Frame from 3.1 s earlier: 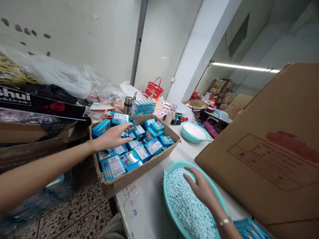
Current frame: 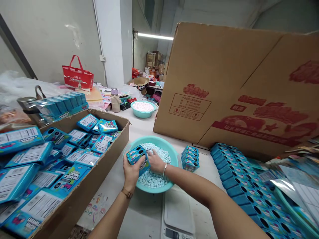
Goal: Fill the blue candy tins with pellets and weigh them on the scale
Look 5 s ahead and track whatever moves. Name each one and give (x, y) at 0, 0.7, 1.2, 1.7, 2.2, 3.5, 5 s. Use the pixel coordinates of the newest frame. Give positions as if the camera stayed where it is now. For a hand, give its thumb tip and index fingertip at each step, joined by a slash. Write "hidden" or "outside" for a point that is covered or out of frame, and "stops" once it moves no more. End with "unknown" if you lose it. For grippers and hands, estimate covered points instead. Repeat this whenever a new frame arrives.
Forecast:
blue candy tin: (135, 154) (144, 157) (152, 153) (153, 149) (152, 147) (152, 152) (153, 148)
blue candy tin: (139, 161) (144, 161) (149, 156) (149, 151) (149, 149) (148, 155) (149, 150)
left hand: (144, 156)/(134, 150) (150, 167)/(150, 156) (155, 162)/(149, 149) (155, 157)/(150, 145) (155, 156)/(150, 145) (156, 162)/(153, 149) (156, 158)/(151, 145)
right hand: (148, 163)/(145, 161) (157, 147)/(157, 147) (157, 143)/(156, 145) (156, 139)/(156, 142) (153, 139)/(154, 141) (160, 143)/(155, 145) (156, 137)/(154, 137)

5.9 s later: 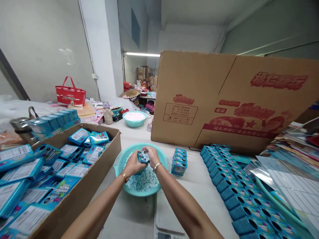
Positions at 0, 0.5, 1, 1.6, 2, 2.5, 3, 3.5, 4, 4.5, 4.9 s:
blue candy tin: (144, 155) (141, 157) (140, 156) (144, 162) (160, 184) (174, 201) (173, 202) (173, 202) (176, 199) (154, 164) (151, 162)
blue candy tin: (143, 159) (141, 162) (140, 163) (143, 172) (158, 196) (173, 212) (119, 215) stops
left hand: (146, 164)/(142, 153) (145, 166)/(141, 154) (145, 167)/(140, 154) (147, 176)/(143, 158) (163, 208)/(159, 173) (180, 225)/(176, 206) (124, 218)/(121, 208) (123, 230)/(114, 205) (175, 205)/(174, 191) (147, 162)/(155, 160) (146, 162)/(153, 160)
right hand: (145, 145)/(143, 148) (147, 144)/(143, 148) (144, 145)/(141, 147) (155, 161)/(153, 156) (167, 180)/(163, 176) (183, 192)/(178, 196) (185, 175)/(181, 176) (178, 165)/(176, 167) (190, 184)/(184, 183) (154, 155)/(153, 156) (149, 157)/(150, 157)

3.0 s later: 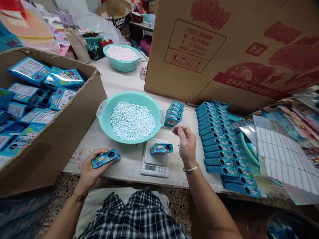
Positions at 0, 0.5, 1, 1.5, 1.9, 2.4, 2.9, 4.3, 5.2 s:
blue candy tin: (161, 149) (161, 149) (164, 148) (144, 117) (140, 113) (150, 120) (163, 147) (166, 147) (163, 148)
left hand: (112, 161)/(108, 153) (109, 170)/(96, 154) (162, 152)/(163, 141) (134, 113)/(146, 111) (134, 113)/(143, 111) (149, 126)/(146, 114) (161, 151)/(161, 140) (166, 153)/(169, 138) (146, 144)/(144, 133)
right hand: (179, 129)/(174, 129) (174, 119)/(171, 120) (182, 137)/(176, 135) (144, 106)/(143, 107) (139, 108)/(140, 108) (170, 112)/(172, 113) (197, 140)/(199, 143) (187, 127)/(180, 131) (190, 136)/(184, 140)

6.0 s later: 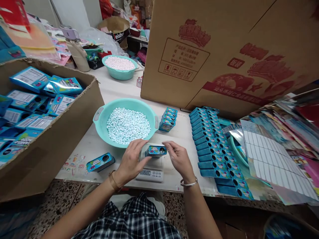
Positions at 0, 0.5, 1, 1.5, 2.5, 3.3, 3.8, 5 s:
blue candy tin: (156, 151) (166, 143) (170, 131) (166, 129) stops
blue candy tin: (101, 163) (101, 163) (102, 162) (102, 162) (156, 154) (153, 152) (159, 152) (153, 153)
left hand: (149, 155)/(150, 141) (164, 146)/(167, 144) (171, 131)/(176, 122) (108, 163)/(99, 147) (155, 158)/(152, 138) (150, 159)/(151, 142) (160, 157)/(161, 148) (145, 158)/(147, 150)
right hand: (168, 143)/(164, 145) (205, 155)/(201, 157) (206, 158)/(203, 160) (189, 149)/(188, 152) (192, 145)/(189, 149) (181, 142)/(181, 141) (174, 141)/(171, 141) (175, 141)/(174, 142)

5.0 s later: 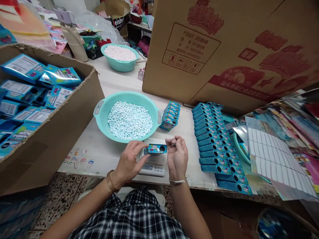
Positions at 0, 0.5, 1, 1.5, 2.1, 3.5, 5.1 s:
blue candy tin: (156, 149) (163, 148) (171, 131) (167, 127) stops
blue candy tin: hidden hidden hidden outside (49, 102) (126, 151) (105, 117)
blue candy tin: (63, 76) (63, 76) (63, 76) (63, 76) (63, 76) (150, 144) (99, 111)
left hand: (148, 154)/(150, 147) (166, 150)/(167, 150) (170, 134)/(175, 132) (123, 131)/(113, 106) (51, 92)/(51, 92) (120, 152)/(129, 146) (102, 110)/(89, 106)
right hand: (179, 138)/(177, 138) (190, 142)/(190, 142) (198, 146)/(197, 146) (188, 137)/(187, 140) (94, 98)/(94, 93) (162, 136)/(142, 138) (113, 127)/(105, 124)

